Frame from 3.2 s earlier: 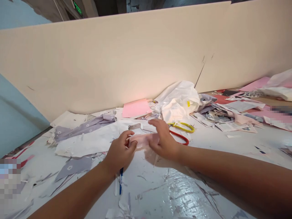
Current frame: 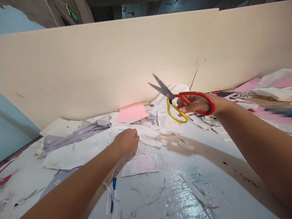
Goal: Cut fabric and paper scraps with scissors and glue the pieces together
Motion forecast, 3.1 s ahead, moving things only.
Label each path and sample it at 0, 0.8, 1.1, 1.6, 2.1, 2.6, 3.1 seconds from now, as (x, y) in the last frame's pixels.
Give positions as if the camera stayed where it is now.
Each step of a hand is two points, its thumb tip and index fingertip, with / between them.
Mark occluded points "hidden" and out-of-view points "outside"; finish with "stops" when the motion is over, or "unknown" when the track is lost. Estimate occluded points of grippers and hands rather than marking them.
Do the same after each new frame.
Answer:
scissors with red and yellow handles: (178, 102) (171, 106) (170, 102) (160, 102) (161, 104) (173, 97) (161, 110)
long white fabric piece: (88, 149) (82, 147) (82, 149) (83, 149) (83, 149) (77, 150) (81, 151)
left hand: (138, 137)/(135, 141) (122, 122)/(121, 118) (115, 125)/(120, 119) (151, 128)/(149, 132) (140, 125)/(136, 132) (122, 120)/(122, 125) (147, 129)/(145, 132)
right hand: (181, 113)/(187, 110) (173, 112)/(174, 110) (172, 107)/(171, 103) (159, 112)/(158, 107) (160, 106)/(162, 105) (170, 98)/(174, 96) (159, 111)/(162, 111)

